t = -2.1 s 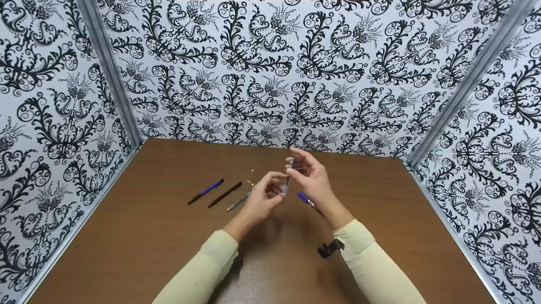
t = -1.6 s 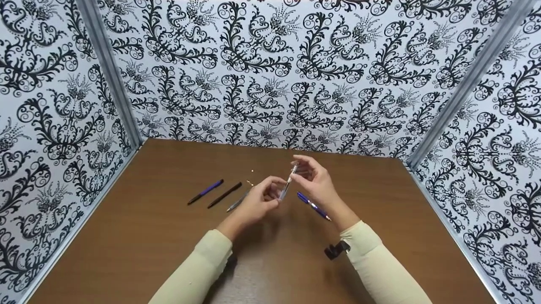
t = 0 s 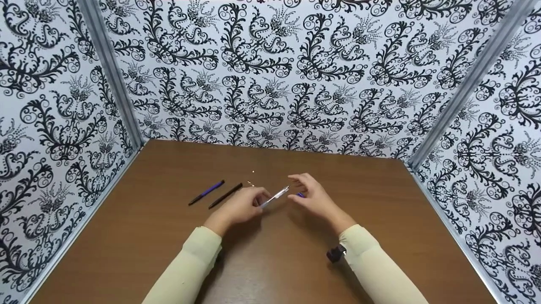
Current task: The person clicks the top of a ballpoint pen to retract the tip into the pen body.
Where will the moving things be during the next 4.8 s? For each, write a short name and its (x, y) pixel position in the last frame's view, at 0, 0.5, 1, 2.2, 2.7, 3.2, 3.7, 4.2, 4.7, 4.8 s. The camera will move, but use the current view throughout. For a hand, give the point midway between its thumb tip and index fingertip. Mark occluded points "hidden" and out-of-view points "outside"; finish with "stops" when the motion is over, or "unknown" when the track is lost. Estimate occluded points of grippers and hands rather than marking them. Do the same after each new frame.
silver-gray ballpoint pen: (274, 198) (269, 200) (266, 201) stops
right hand: (290, 189) (286, 190) (282, 192) (280, 192) (280, 192) (282, 192) (285, 194) (293, 198) (304, 200) (307, 200)

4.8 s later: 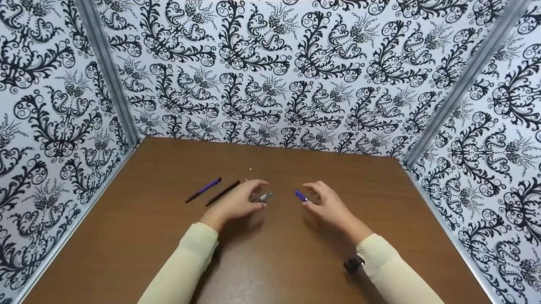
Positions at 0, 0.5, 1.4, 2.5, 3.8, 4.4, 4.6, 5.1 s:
blue ballpoint pen with silver band: (307, 201) (311, 203) (309, 204) (299, 190) (285, 182) stops
left hand: (268, 197) (268, 197) (267, 197) (275, 182) (280, 172) (277, 169) stops
right hand: (304, 197) (313, 203) (313, 209) (302, 195) (289, 190) (287, 189) stops

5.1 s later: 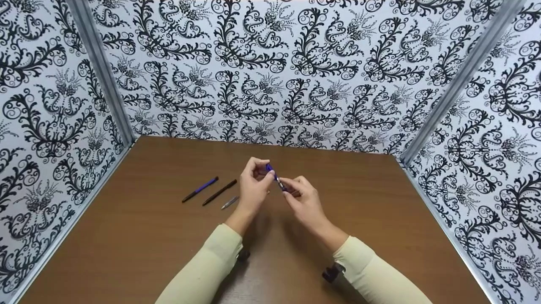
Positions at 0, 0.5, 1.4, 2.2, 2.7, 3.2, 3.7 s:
blue ballpoint pen with silver band: (279, 180) (279, 181) (281, 181) (291, 183) (293, 187) (294, 191) (294, 192)
left hand: (273, 169) (272, 167) (276, 170) (272, 178) (260, 182) (256, 183) (255, 184)
right hand: (282, 189) (282, 189) (285, 187) (293, 189) (297, 193) (297, 197) (298, 198)

